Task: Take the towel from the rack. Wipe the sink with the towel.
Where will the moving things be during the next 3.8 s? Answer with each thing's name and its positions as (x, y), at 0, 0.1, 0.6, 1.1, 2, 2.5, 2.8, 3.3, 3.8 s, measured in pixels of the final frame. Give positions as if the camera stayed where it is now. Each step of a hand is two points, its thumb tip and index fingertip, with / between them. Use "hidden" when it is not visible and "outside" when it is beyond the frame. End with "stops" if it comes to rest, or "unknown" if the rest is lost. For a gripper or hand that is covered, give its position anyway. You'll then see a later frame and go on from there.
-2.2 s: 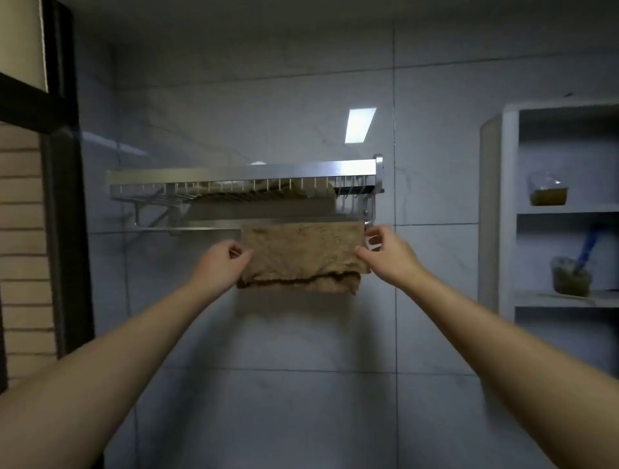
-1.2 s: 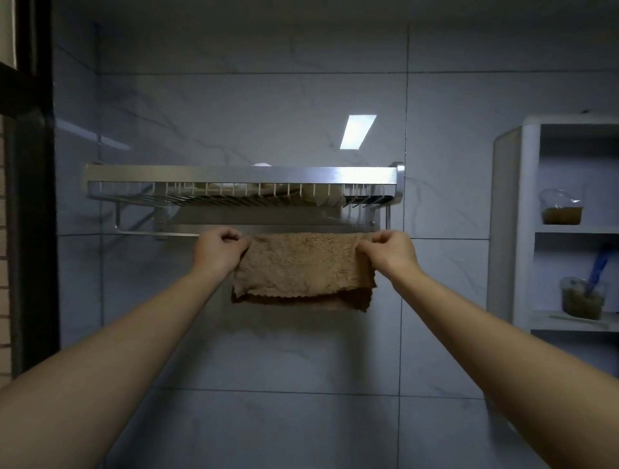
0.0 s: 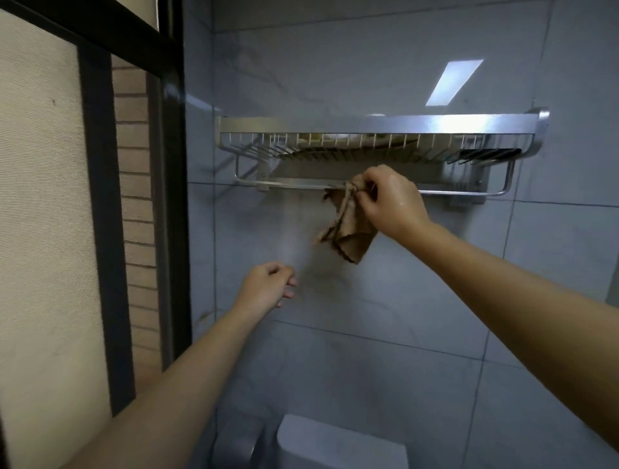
small brown towel: (350, 220) (355, 238) outside outside hidden hidden hidden outside outside
left hand: (289, 269)/(296, 277) (278, 299)/(286, 309) outside outside unknown
right hand: (359, 191)/(361, 187) (361, 214)/(366, 210) outside outside unknown

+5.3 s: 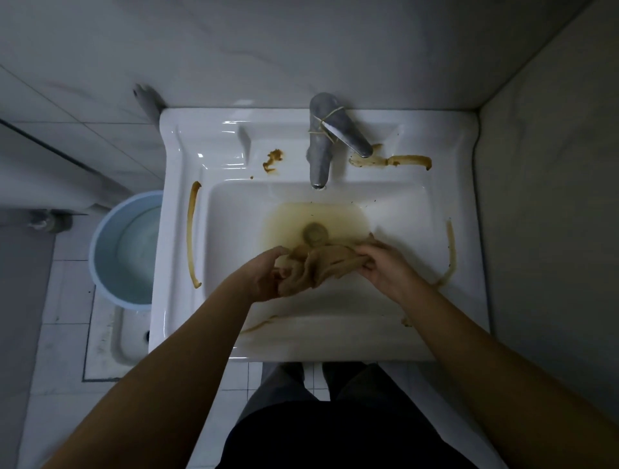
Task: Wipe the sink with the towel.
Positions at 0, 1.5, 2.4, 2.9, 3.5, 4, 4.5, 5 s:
small brown towel: (317, 266) (311, 249) (302, 252) (321, 251) (291, 279) (265, 205) (260, 134) (245, 157)
left hand: (292, 256)/(297, 275) (267, 236)/(271, 241) (287, 238)/(292, 238) (292, 235)/(292, 234) (250, 259)/(250, 260) (160, 211)/(166, 211) (170, 211)/(163, 192) (173, 215)/(162, 198)
right hand: (354, 250)/(351, 245) (337, 227)/(339, 234) (315, 250)/(317, 246) (336, 243)/(335, 244) (298, 268)/(300, 268) (275, 202)/(272, 197) (264, 146)/(275, 134) (251, 185)/(254, 155)

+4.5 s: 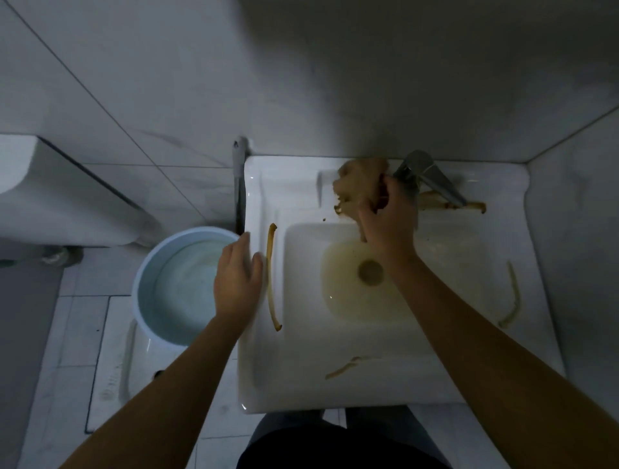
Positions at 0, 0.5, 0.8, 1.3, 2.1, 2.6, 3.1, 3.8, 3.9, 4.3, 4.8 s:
small brown towel: (359, 185) (324, 202) (341, 203) (326, 201) (330, 202) (320, 203) (297, 239) (268, 272) (270, 257) (271, 238) (274, 220)
left hand: (258, 254)/(246, 235) (259, 258)/(244, 241) (259, 258)/(245, 241) (260, 258)/(245, 240) (258, 258)/(245, 239) (259, 257)/(244, 240) (258, 285)/(250, 269) (257, 314)/(251, 293) stops
right hand: (364, 196)/(372, 185) (329, 228)/(331, 200) (349, 227)/(353, 203) (326, 223)/(335, 201) (340, 217)/(344, 200) (323, 228)/(323, 208) (299, 248)/(300, 232) (276, 294)/(269, 272) (278, 274)/(273, 250) (270, 253)/(271, 226) (274, 227)/(278, 202)

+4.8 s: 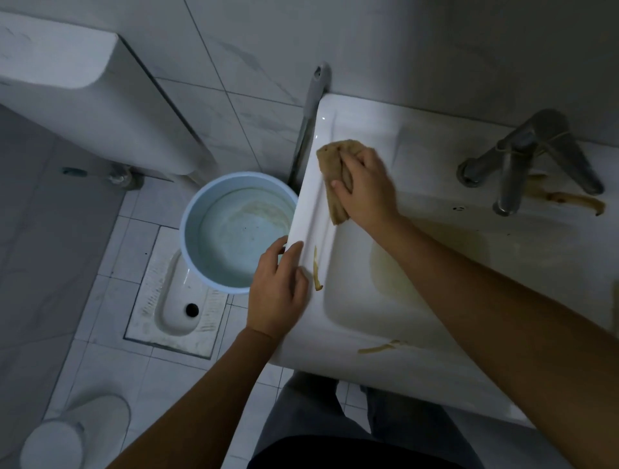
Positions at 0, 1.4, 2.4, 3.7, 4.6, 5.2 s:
small brown towel: (337, 172) (322, 278) (380, 336) (368, 335) (367, 325) (494, 362)
left hand: (301, 268)/(297, 246) (307, 334)/(300, 309) (333, 340)/(322, 319) (316, 340)/(314, 308) (310, 337)/(311, 312) (343, 345)/(332, 317)
right hand: (335, 180)/(345, 153) (325, 286)/(322, 256) (386, 343)/(381, 318) (369, 346)/(374, 328) (367, 340)/(375, 324) (500, 371)/(497, 357)

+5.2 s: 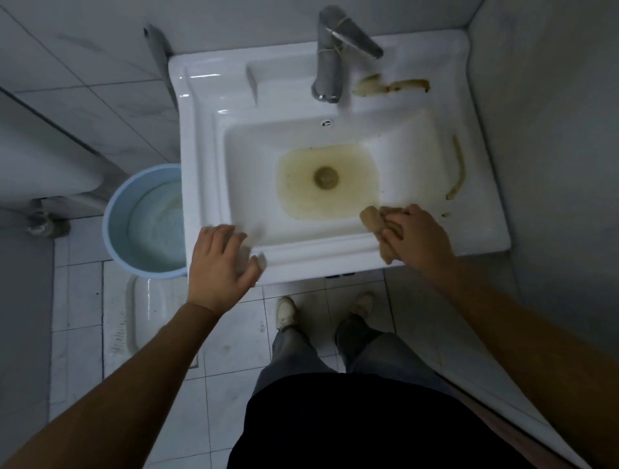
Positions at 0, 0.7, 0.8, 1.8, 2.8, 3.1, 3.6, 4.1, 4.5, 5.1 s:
small brown towel: (381, 226) (435, 215) (441, 208) (448, 184) (422, 112) (414, 90) (406, 84) (366, 89) (354, 95) (341, 81)
left hand: (255, 256)/(242, 240) (383, 246)/(365, 239) (382, 245)/(364, 239) (392, 243)/(371, 235) (386, 239)/(369, 232) (326, 234)/(309, 229) (322, 237)/(309, 238) stops
right hand: (385, 230)/(384, 223) (445, 222)/(437, 214) (451, 218)/(443, 210) (448, 202)/(454, 182) (427, 123)/(430, 105) (418, 108)/(420, 86) (405, 113)/(410, 88) (375, 111)/(371, 87) (362, 114)/(357, 92) (336, 110)/(340, 91)

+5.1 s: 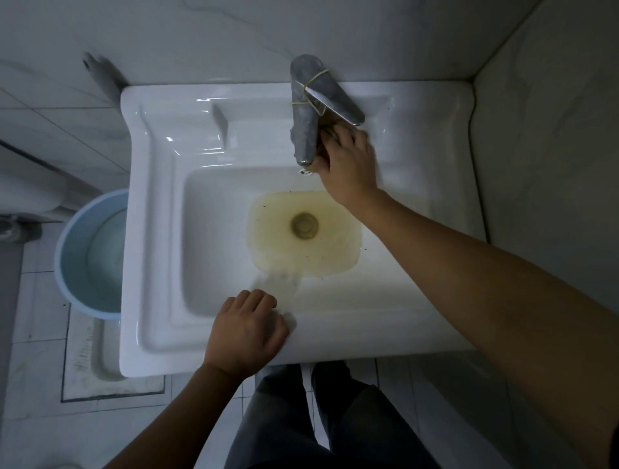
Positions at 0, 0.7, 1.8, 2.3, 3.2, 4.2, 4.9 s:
small brown towel: (327, 128) (418, 134) (376, 144) (337, 144) (341, 309) (302, 306) (245, 304)
left hand: (283, 315)/(272, 313) (284, 318)/(272, 319) (282, 317)/(271, 318) (280, 315)/(268, 316) (304, 332)/(286, 319) (236, 325)/(226, 302) (211, 311)/(203, 294)
right hand: (318, 161)/(326, 137) (427, 148)/(431, 130) (385, 161)/(382, 146) (348, 161)/(347, 136) (348, 316)/(343, 300) (311, 309)/(306, 288) (255, 310)/(255, 290)

